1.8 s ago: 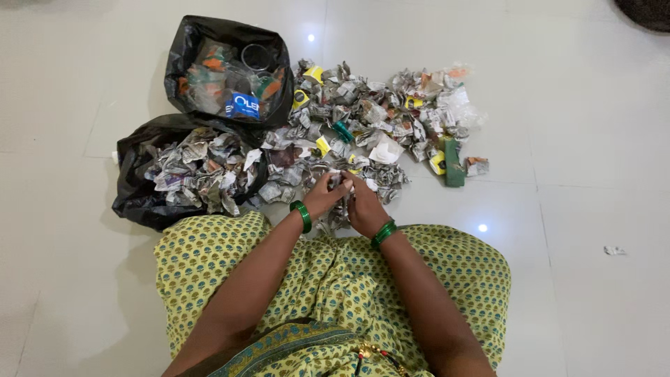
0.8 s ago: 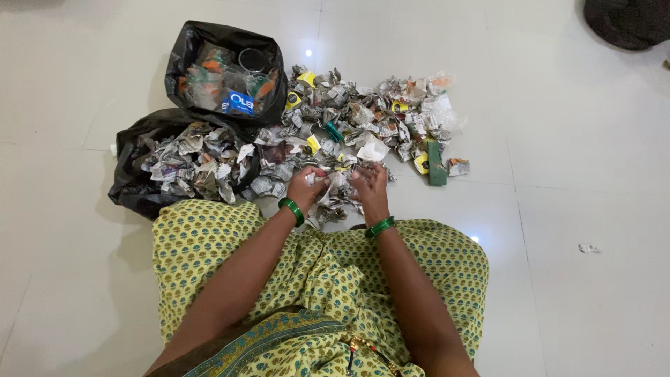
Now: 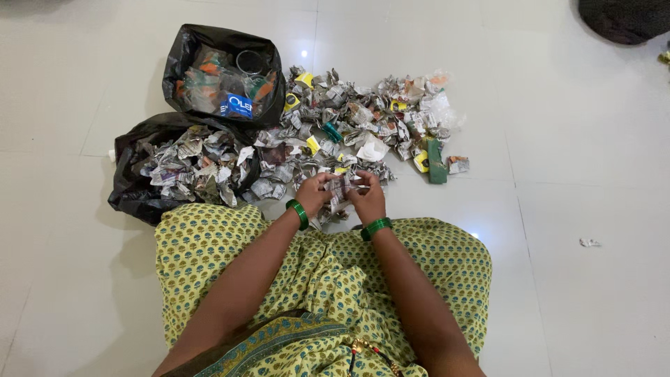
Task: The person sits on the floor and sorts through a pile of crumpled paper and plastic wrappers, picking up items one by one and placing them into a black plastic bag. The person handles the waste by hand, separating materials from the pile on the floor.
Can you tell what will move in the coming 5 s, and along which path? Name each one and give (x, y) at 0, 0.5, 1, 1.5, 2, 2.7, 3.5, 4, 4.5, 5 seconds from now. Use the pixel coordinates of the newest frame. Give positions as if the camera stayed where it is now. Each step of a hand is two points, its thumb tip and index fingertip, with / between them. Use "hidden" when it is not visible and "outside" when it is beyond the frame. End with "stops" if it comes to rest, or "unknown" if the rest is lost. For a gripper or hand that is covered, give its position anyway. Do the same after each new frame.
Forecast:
crumpled newspaper scrap: (340, 186) (341, 187) (338, 190) (340, 187) (338, 192) (339, 197) (198, 150) hidden hidden hidden
left hand: (335, 192)/(338, 180) (324, 179)/(332, 178) (329, 193)/(332, 189) (333, 186)/(335, 182) (338, 195)/(336, 192) (335, 196)/(333, 194) (225, 158)/(205, 152) (239, 164)/(213, 154) (243, 195)/(217, 172) (210, 148)/(202, 151)
right hand: (348, 190)/(355, 176) (357, 187)/(350, 184) (348, 194)/(346, 188) (350, 188)/(348, 184) (344, 190)/(347, 192) (343, 197)/(346, 197) (381, 179)/(387, 170) (366, 193)/(386, 182) (362, 200)/(382, 185) (363, 199)/(381, 185)

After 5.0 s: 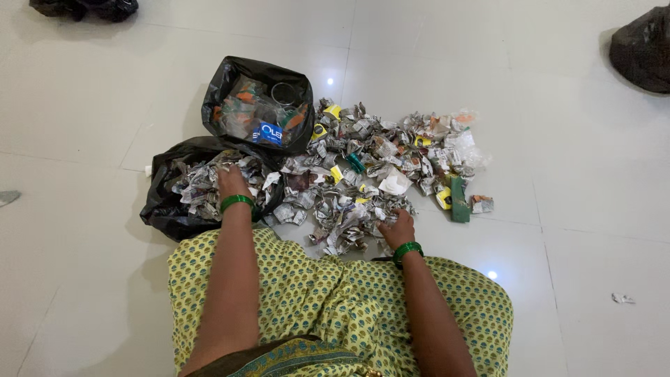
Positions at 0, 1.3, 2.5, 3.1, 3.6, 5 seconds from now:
printed newspaper piece: hidden (348, 229) (364, 205) (363, 203) (358, 206) (367, 214)
left hand: (234, 167)/(226, 169) (352, 239)/(340, 217) (360, 214)/(352, 195) (352, 213)/(351, 212) (349, 205)/(348, 205) (362, 218)/(362, 218)
right hand: (379, 225)/(397, 212) (348, 245)/(348, 215) (365, 216)/(364, 208) (369, 212)/(373, 206) (363, 215)/(368, 208) (371, 213)/(374, 207)

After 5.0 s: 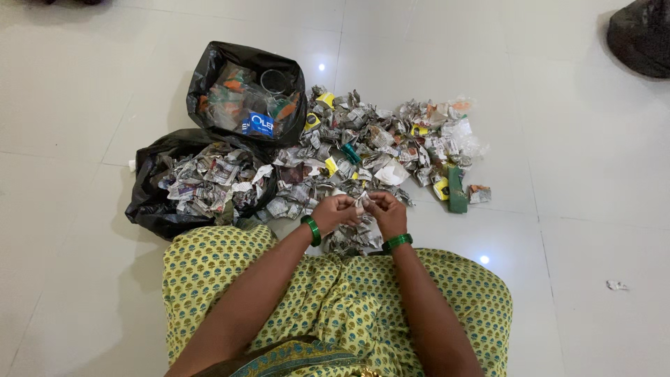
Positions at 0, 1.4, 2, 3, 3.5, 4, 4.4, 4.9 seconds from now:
printed newspaper piece: (361, 204) (348, 209) (352, 207) (352, 207) (348, 205) (347, 204) (303, 180) (188, 168)
left hand: (357, 209)/(356, 208) (345, 211)/(339, 209) (349, 212)/(349, 209) (351, 212)/(348, 207) (345, 212)/(339, 212) (351, 210)/(339, 211) (310, 182)/(297, 187) (224, 180)/(196, 166)
right hand: (366, 203)/(368, 197) (353, 213)/(350, 208) (356, 210)/(359, 209) (356, 206)/(356, 211) (350, 214)/(354, 215) (351, 213)/(356, 214) (331, 238)/(331, 218) (348, 219)/(347, 210)

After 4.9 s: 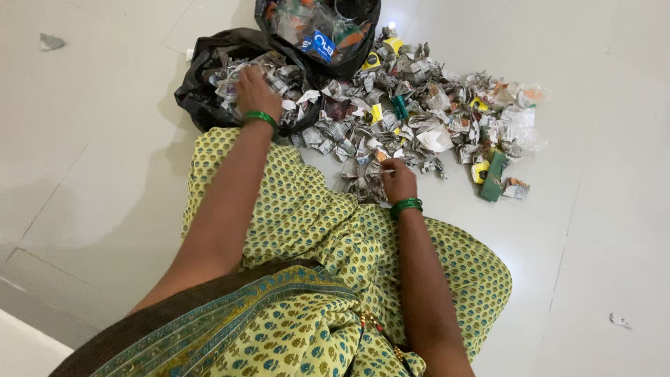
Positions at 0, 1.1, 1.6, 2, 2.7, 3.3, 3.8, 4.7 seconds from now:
newspaper scrap with orange patch: (380, 155) (380, 155) (383, 157) (383, 158) (375, 153) (387, 160) (389, 163) (384, 169)
left hand: (278, 95)/(255, 71) (359, 188)/(369, 168) (353, 189)/(362, 170) (355, 185)/(368, 155) (350, 180)/(366, 144) (383, 166)/(380, 157) (383, 163)/(385, 158) (381, 171)/(383, 163)
right hand: (383, 173)/(384, 163) (383, 188)/(379, 161) (378, 182)/(376, 164) (373, 181)/(375, 165) (371, 176)/(367, 160) (387, 181)/(381, 176) (383, 195)/(385, 168) (381, 189)/(392, 172)

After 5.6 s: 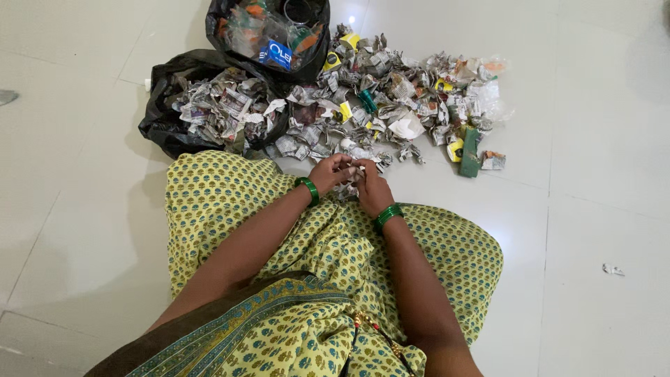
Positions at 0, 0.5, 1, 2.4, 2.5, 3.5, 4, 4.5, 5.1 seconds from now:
newspaper scrap with orange patch: (356, 170) (358, 171) (354, 172) (325, 136) (292, 104) hidden hidden hidden hidden
grey-white newspaper scrap: hidden hidden hidden hidden hidden (350, 164) (353, 158) (352, 153) (354, 151)
left hand: (353, 169)/(352, 161) (354, 170)/(351, 166) (350, 166)/(350, 167) (319, 133)/(319, 131) (283, 111)/(283, 109) (354, 167)/(351, 157) (352, 164)/(347, 152) (348, 167)/(346, 155) (347, 158)/(343, 156)
right hand: (359, 178)/(360, 162) (356, 175)/(358, 162) (354, 174)/(356, 162) (355, 175)/(362, 161) (356, 175)/(362, 161) (346, 177)/(348, 156) (360, 165)/(364, 152) (358, 156)/(364, 146) (361, 157)/(368, 153)

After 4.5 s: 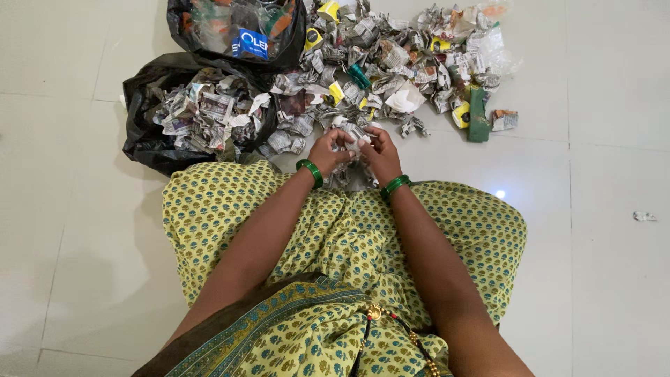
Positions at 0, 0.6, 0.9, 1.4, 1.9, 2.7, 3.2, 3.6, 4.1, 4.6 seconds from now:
grey-white newspaper scrap: (355, 139) (356, 137) (348, 129) (234, 98) hidden hidden hidden hidden hidden hidden
crumpled newspaper scrap: hidden hidden hidden hidden (351, 155) (352, 143) (348, 139) (348, 146) hidden hidden
left hand: (353, 154)/(349, 142) (350, 146)/(346, 144) (336, 131)/(334, 131) (249, 106)/(244, 108) (344, 155)/(326, 142) (339, 139)/(340, 142) (325, 132)/(323, 129) (341, 148)/(329, 142) (349, 163)/(349, 143) (347, 156)/(345, 148)
right hand: (362, 141)/(365, 130) (364, 142)/(371, 136) (368, 137)/(373, 129) (367, 139)/(372, 131) (355, 162)/(368, 144) (368, 144)/(368, 137) (373, 146)/(375, 133) (360, 146)/(362, 137) (343, 160)/(345, 155) (351, 149)/(354, 149)

